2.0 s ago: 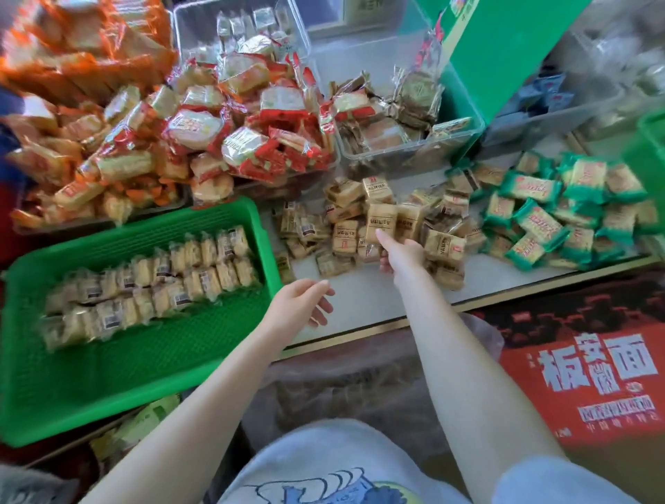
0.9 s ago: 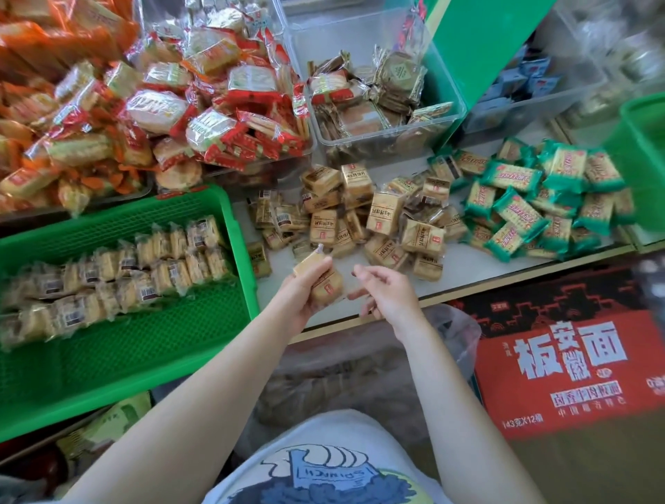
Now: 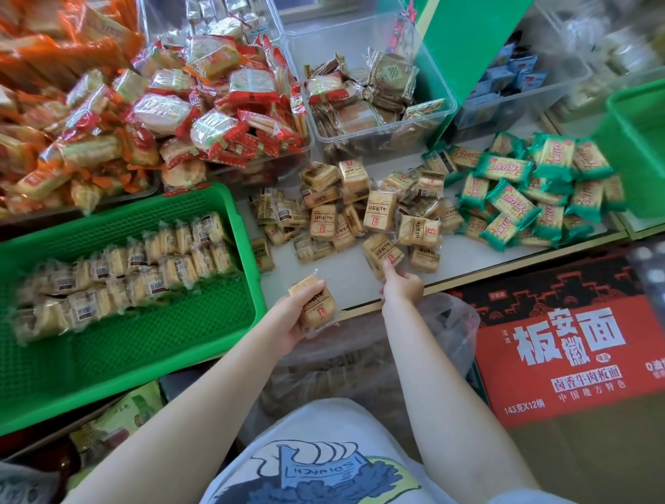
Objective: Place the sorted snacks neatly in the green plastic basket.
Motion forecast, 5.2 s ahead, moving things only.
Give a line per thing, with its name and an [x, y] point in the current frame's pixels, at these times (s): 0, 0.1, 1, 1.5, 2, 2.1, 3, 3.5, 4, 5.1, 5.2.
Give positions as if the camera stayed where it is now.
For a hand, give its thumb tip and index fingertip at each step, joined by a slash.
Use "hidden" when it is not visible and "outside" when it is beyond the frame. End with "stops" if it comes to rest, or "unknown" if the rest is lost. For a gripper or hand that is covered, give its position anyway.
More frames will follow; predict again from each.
tan wrapped biscuit packet: [317, 309] [315, 311] [219, 313] hidden hidden hidden [73, 343] stops
tan wrapped biscuit packet: [306, 291] [304, 292] hidden hidden hidden hidden [56, 351] [49, 347] stops
tan wrapped biscuit packet: [382, 253] [382, 254] [209, 286] [87, 355] outside [29, 359] [31, 371] [25, 366] [25, 363] [25, 352] [25, 352]
left hand: [326, 284]/[322, 287] [325, 285]/[321, 288] [190, 270]/[238, 268] [60, 345]/[92, 324] outside outside outside outside [8, 406]/outside [237, 292]/[241, 287] [291, 285]/[296, 286]
right hand: [384, 259]/[388, 274] [384, 264]/[385, 276] [236, 309]/[238, 317] [61, 324]/[89, 303] [16, 377]/[74, 337] [1, 372]/[81, 338] [12, 378]/[110, 333] [10, 362]/[97, 345] [11, 371]/[65, 350] [315, 266]/[309, 266] [369, 266]/[366, 265]

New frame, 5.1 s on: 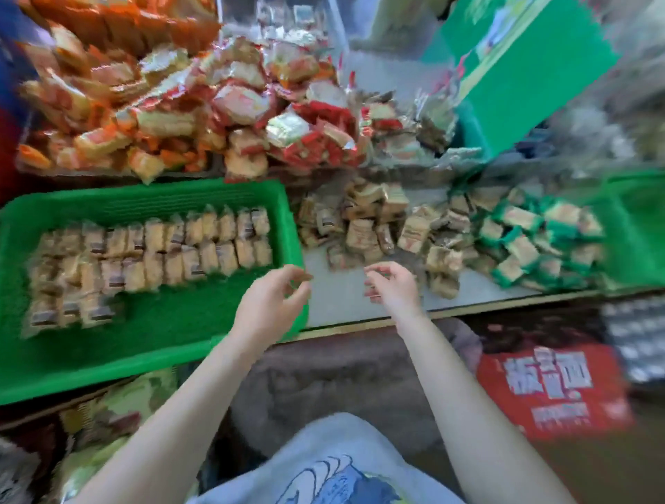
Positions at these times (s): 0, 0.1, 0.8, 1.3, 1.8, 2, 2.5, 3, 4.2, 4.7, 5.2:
tan wrapped biscuit packet: [402, 278] [402, 278] [404, 280] [382, 297] [364, 306] [373, 310] [333, 295] [255, 343] [164, 295] stops
tan wrapped biscuit packet: [444, 260] [444, 260] [444, 260] [447, 260] [434, 286] [420, 304] [404, 286] [250, 332] [114, 320] [113, 302] [115, 303]
tan wrapped biscuit packet: [445, 286] [445, 286] [445, 286] [440, 284] [432, 316] [426, 334] [413, 295] hidden [143, 301] [143, 300] [143, 293]
left hand: [297, 286]/[299, 282] [345, 288]/[349, 289] [383, 284]/[377, 288] [393, 283]/[389, 284] [378, 284]/[367, 291] [396, 278]/[378, 294] [341, 290]/[338, 289] [269, 304]/[285, 300] [59, 347]/[74, 371] stops
right hand: [363, 274]/[359, 273] [406, 282]/[405, 281] [395, 287]/[412, 283] [448, 257]/[455, 279] [433, 285]/[444, 292] [417, 301]/[410, 294] [409, 270]/[397, 274] [255, 300]/[259, 262] [106, 321]/[148, 320] [112, 303]/[130, 294] [109, 313]/[129, 310]

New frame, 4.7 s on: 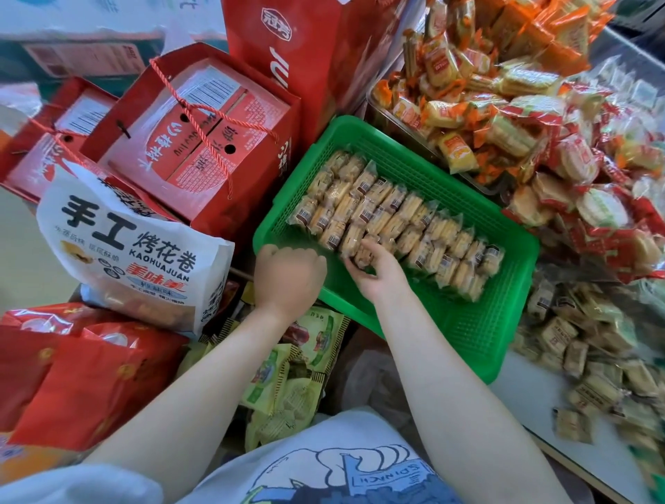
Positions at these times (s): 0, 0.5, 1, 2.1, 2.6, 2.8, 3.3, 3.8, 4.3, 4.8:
tan wrapped biscuit packet: [572, 425] [572, 425] [572, 425] [544, 417] [533, 395] [537, 387] [524, 377] [536, 379] hidden hidden
tan wrapped biscuit packet: [596, 402] [596, 402] [596, 402] [596, 402] [591, 398] [599, 398] [534, 370] [546, 372] hidden hidden
tan wrapped biscuit packet: hidden hidden hidden hidden hidden [590, 365] [587, 364] [616, 398] [603, 403] [479, 323]
left hand: [316, 251]/[307, 276] [316, 251]/[306, 275] [373, 290]/[360, 293] [554, 407]/[535, 398] [565, 393]/[546, 388] [580, 376]/[546, 376] [564, 367]/[538, 366] [573, 356]/[551, 339] [576, 359]/[571, 364] [498, 308]/[475, 296]
right hand: [353, 242]/[361, 243] [344, 247]/[347, 252] [431, 288]/[423, 284] [555, 415]/[559, 413] [595, 397]/[596, 407] [599, 396]/[592, 401] [585, 369]/[558, 375] [605, 403]/[590, 397] [621, 412]/[633, 397] [494, 335]/[478, 327]

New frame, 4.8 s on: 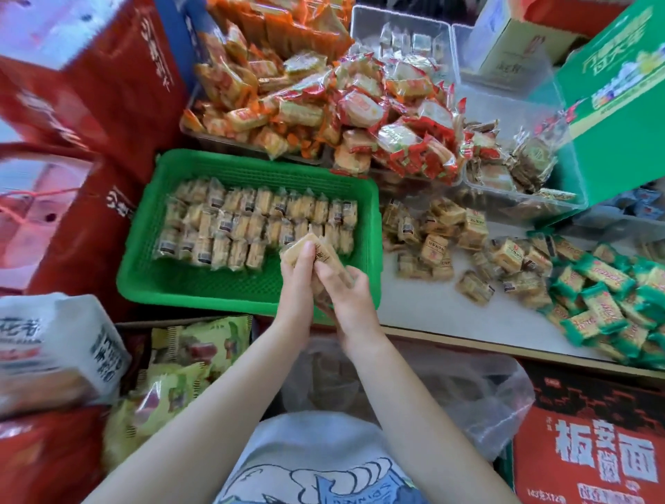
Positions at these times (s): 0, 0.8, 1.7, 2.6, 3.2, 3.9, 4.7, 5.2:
tan wrapped biscuit packet: [315, 262] [267, 261] [268, 252] stops
tan wrapped biscuit packet: [475, 288] [475, 288] [475, 288] [455, 274] [398, 271] [412, 283] [369, 286] [352, 272]
tan wrapped biscuit packet: [433, 250] [433, 250] [433, 250] [433, 250] [428, 252] [463, 281] [363, 250] [323, 268]
tan wrapped biscuit packet: hidden hidden hidden hidden [439, 262] [461, 307] hidden hidden
left hand: [316, 243]/[317, 245] [230, 263]/[224, 292] [290, 247]/[287, 269] [446, 274]/[438, 282] [411, 262]/[400, 267] [424, 268]/[414, 274] [375, 246]/[370, 248] [268, 259]/[260, 292]
right hand: [315, 264]/[337, 268] [261, 260]/[286, 272] [345, 250]/[346, 252] [467, 280]/[451, 288] [421, 251]/[442, 269] [456, 282]/[464, 287] [375, 260]/[397, 256] [317, 268]/[363, 229]

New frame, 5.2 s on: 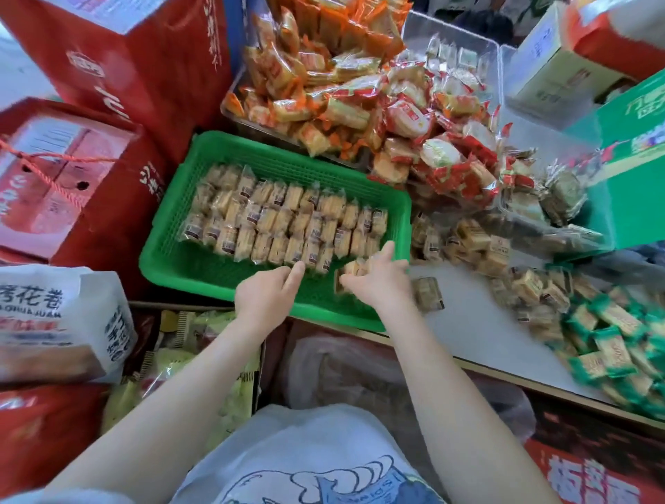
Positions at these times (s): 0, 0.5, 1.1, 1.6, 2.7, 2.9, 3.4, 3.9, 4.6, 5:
tan wrapped biscuit packet: [382, 284] [363, 269] [366, 269] [366, 269] hidden hidden hidden hidden hidden hidden
tan wrapped biscuit packet: [351, 275] [334, 271] [337, 265] [346, 266] hidden hidden hidden hidden hidden hidden
tan wrapped biscuit packet: [427, 294] [427, 294] [427, 294] [428, 294] [382, 262] [380, 263] [419, 267] [421, 272] hidden hidden
tan wrapped biscuit packet: hidden hidden hidden hidden hidden hidden hidden [465, 289] [427, 278] [313, 260]
left hand: [298, 260]/[283, 291] [304, 266]/[287, 292] [302, 267]/[285, 293] [398, 298]/[388, 300] [401, 252]/[398, 253] [396, 248]/[394, 251] [459, 245]/[431, 242] [450, 253]/[430, 243] [438, 241]/[426, 260] [312, 232]/[294, 237]
right hand: [344, 275]/[394, 241] [331, 270]/[369, 279] [333, 265]/[339, 270] [450, 295]/[448, 295] [439, 248]/[425, 258] [434, 250]/[428, 255] [469, 258]/[461, 265] [455, 281]/[457, 293] [448, 259]/[429, 249] [310, 265]/[335, 255]

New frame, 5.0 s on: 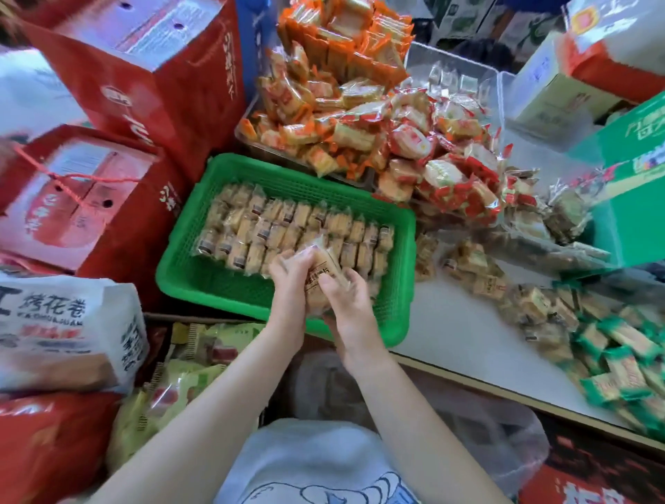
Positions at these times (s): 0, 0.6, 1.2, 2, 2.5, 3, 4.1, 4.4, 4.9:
tan wrapped biscuit packet: [319, 274] [213, 277] [204, 277] [189, 267] [187, 267] [191, 268] hidden hidden hidden
tan wrapped biscuit packet: hidden hidden hidden hidden hidden hidden [567, 340] [533, 332] [514, 382]
left hand: [318, 248]/[301, 253] [164, 279]/[156, 260] [161, 280]/[159, 265] [163, 280]/[161, 264] [165, 280]/[162, 264] [165, 278]/[162, 264] [486, 362]/[474, 359] [493, 370]/[464, 356] [533, 365]/[505, 362]
right hand: [316, 279]/[340, 270] [206, 263]/[252, 265] [199, 263]/[262, 249] [180, 269]/[215, 276] [183, 278]/[190, 261] [188, 270]/[196, 259] [584, 364]/[581, 359] [537, 353]/[553, 331] [561, 380]/[555, 379]

